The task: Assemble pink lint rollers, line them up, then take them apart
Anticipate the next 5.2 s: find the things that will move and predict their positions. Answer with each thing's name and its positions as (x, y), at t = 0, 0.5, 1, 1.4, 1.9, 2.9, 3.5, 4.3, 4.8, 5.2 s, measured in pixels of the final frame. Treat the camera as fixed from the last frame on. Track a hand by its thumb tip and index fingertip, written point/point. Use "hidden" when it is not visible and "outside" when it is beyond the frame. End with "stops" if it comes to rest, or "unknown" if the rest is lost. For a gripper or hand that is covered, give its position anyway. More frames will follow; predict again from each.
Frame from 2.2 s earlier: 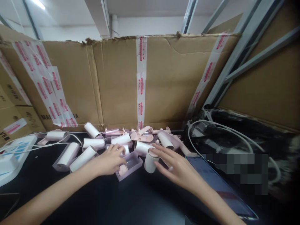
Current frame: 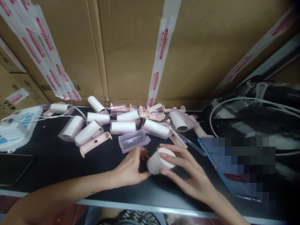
white paper roll: (158, 162) (158, 162) (174, 147) (157, 138) (130, 140) (122, 135) (130, 146) (135, 188) (137, 193) (137, 193)
clear purple roller cover: (134, 141) (134, 141) (138, 149) (138, 153) stops
pink roller frame: hidden hidden hidden hidden (159, 114) (159, 134) (145, 140) (154, 201) (158, 207) (156, 206)
left hand: (151, 173)/(147, 155) (159, 181)/(156, 156) (132, 147)/(129, 138) (133, 148)/(136, 136) (129, 131)/(130, 123) (119, 116)/(121, 119) (138, 137)/(125, 125) outside/(160, 180) outside/(153, 179) outside/(159, 181)
right hand: (164, 168)/(161, 156) (161, 171)/(158, 156) (178, 145)/(180, 130) (158, 139)/(167, 119) (159, 130)/(159, 113) (162, 135)/(158, 119) (144, 146)/(141, 131) (165, 184)/(150, 179) (169, 189)/(157, 188) (167, 186)/(153, 182)

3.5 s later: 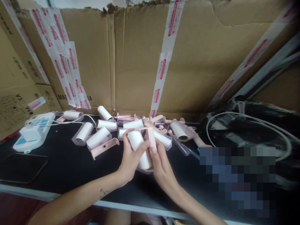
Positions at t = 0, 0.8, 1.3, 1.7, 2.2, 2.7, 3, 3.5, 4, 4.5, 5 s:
white paper roll: (139, 149) (145, 186) (148, 191) (147, 191) (157, 187) (158, 186) (164, 151) (181, 152) (151, 159) (148, 170) (148, 171)
clear purple roller cover: (149, 152) (149, 152) (149, 152) (149, 152) (149, 152) (149, 152) (149, 152) (148, 157) (152, 170) (149, 173) (149, 174)
pink roller frame: (152, 144) (163, 194) (166, 199) (165, 198) (172, 195) (176, 192) (173, 142) (181, 139) (154, 150) (150, 160) (148, 163)
left hand: (147, 140)/(135, 131) (167, 219)/(166, 178) (164, 220)/(160, 180) (169, 217)/(166, 182) (162, 224)/(164, 178) (183, 190)/(163, 161) (165, 143)/(157, 125) (147, 176)/(150, 167) (146, 176)/(136, 146) (147, 178)/(139, 154) (145, 178)/(148, 159)
right hand: (152, 148)/(148, 136) (171, 182)/(158, 178) (175, 186)/(164, 186) (173, 184)/(160, 182) (182, 195)/(162, 174) (181, 146)/(154, 140) (172, 150)/(164, 124) (184, 145)/(177, 136) (158, 158)/(154, 145) (157, 168)/(149, 160) (163, 180)/(149, 162)

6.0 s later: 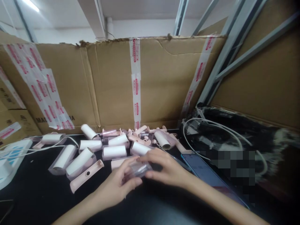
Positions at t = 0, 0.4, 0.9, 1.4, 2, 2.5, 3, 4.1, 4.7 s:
clear purple handle: (138, 169) (121, 159) (125, 163) (126, 170) (130, 183) (132, 201) (134, 206) (136, 211) (130, 198)
pink cap with heart loop: hidden hidden (143, 160) (151, 161) (142, 177) (145, 195) (147, 201) (144, 205) (139, 193)
left hand: (140, 176)/(138, 159) (126, 165)/(124, 159) (122, 161)/(117, 159) (126, 164)/(122, 162) (134, 189)/(129, 191) (140, 214)/(141, 212) outside/(127, 218) outside (137, 215)/(129, 211)
right hand: (142, 170)/(138, 159) (153, 139)/(154, 140) (137, 165)/(138, 158) (145, 165)/(146, 157) (141, 182)/(136, 175) (146, 199)/(138, 191) (147, 207)/(139, 194) (146, 211)/(135, 195) (143, 198)/(127, 182)

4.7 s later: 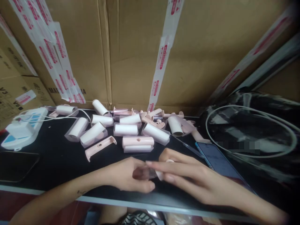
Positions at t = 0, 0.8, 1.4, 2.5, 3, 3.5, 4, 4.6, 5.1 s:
white paper roll: (138, 149) (138, 149) (138, 149) (138, 149) (141, 149) (143, 150) (144, 152) (146, 155) (148, 159)
clear purple roller cover: (138, 151) (138, 151) (138, 151) (138, 151) (141, 152) (143, 153) (143, 154) (146, 158) (148, 161)
pink roller frame: (138, 141) (138, 141) (138, 141) (138, 141) (138, 141) (142, 143) (140, 145) (135, 144) (147, 151)
clear purple handle: (144, 173) (144, 172) (144, 173) (140, 173) (150, 156) (152, 126) (146, 132) (141, 136) (151, 136)
pink cap with heart loop: (161, 173) (156, 171) (153, 171) (147, 172) (167, 145) (159, 115) (151, 121) (146, 126) (157, 124)
left hand: (152, 189)/(143, 184) (148, 176)/(142, 169) (141, 177)/(139, 170) (141, 175)/(137, 174) (158, 174)/(156, 151) (143, 149)/(137, 133) (143, 152)/(135, 136) (143, 149)/(136, 139) (146, 160)/(144, 146)
right hand: (165, 178)/(146, 161) (157, 173)/(158, 181) (152, 173)/(161, 181) (146, 172)/(155, 182) (160, 166)/(159, 147) (149, 123)/(152, 120) (142, 127)/(145, 126) (135, 127)/(141, 125) (143, 137)/(146, 137)

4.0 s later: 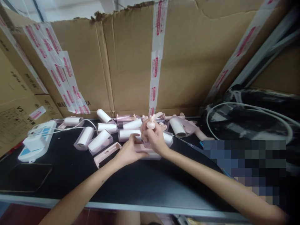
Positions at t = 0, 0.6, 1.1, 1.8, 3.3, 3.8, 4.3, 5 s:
white paper roll: (149, 155) (152, 159) (155, 162) (150, 162) (134, 149) (163, 110) (144, 112) (143, 117)
clear purple roller cover: (149, 157) (152, 161) (155, 164) (150, 165) (131, 149) (162, 112) (144, 114) (143, 119)
pink roller frame: (144, 148) (139, 148) (153, 154) (149, 154) (143, 148) (166, 103) (146, 107) (144, 112)
clear purple handle: (148, 135) (145, 139) (153, 138) (148, 142) (160, 144) (173, 92) (150, 99) (145, 104)
pink cap with heart loop: (151, 124) (147, 130) (156, 126) (151, 129) (186, 142) (182, 76) (155, 91) (145, 94)
left hand: (148, 155)/(139, 141) (148, 152)/(140, 143) (152, 163)/(148, 149) (150, 165)/(148, 148) (132, 135)/(132, 132) (150, 113)/(146, 115) unknown
right hand: (144, 130)/(146, 129) (138, 131)/(143, 128) (145, 139)/(149, 139) (151, 140)/(142, 116) (168, 138)/(162, 138) (173, 88)/(173, 89) (150, 99)/(148, 97) (143, 102)/(142, 97)

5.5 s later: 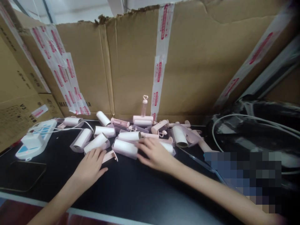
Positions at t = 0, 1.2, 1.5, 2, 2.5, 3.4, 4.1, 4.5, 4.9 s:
pink roller frame: (104, 159) (118, 157) (114, 153) stops
white paper roll: (125, 148) (155, 171) (159, 167) (145, 179) (139, 174) (134, 172) (139, 170) (135, 158) (138, 156)
clear purple roller cover: (125, 154) (152, 173) (153, 169) stops
round pink end cap: hidden hidden hidden hidden (146, 152) (144, 170) (147, 172) (118, 154) hidden
round pink end cap: hidden hidden hidden (158, 168) (158, 168) hidden hidden (157, 155) (156, 154)
white roll in clear cover: (164, 148) (170, 147) stops
left hand: (107, 165)/(108, 154) (136, 168)/(136, 144) (148, 171)/(145, 143) (148, 204)/(144, 151) (149, 193)/(148, 168) (150, 191)/(151, 167) (142, 183)/(150, 161) (134, 159)/(130, 148) (133, 154)/(134, 149)
right hand: (138, 153)/(136, 147) (147, 166)/(140, 155) (154, 164)/(152, 154) (160, 181)/(151, 167) (146, 156)/(143, 152) (151, 179)/(138, 172) (157, 158)/(151, 158) (154, 154)/(153, 153) (154, 150)/(152, 146)

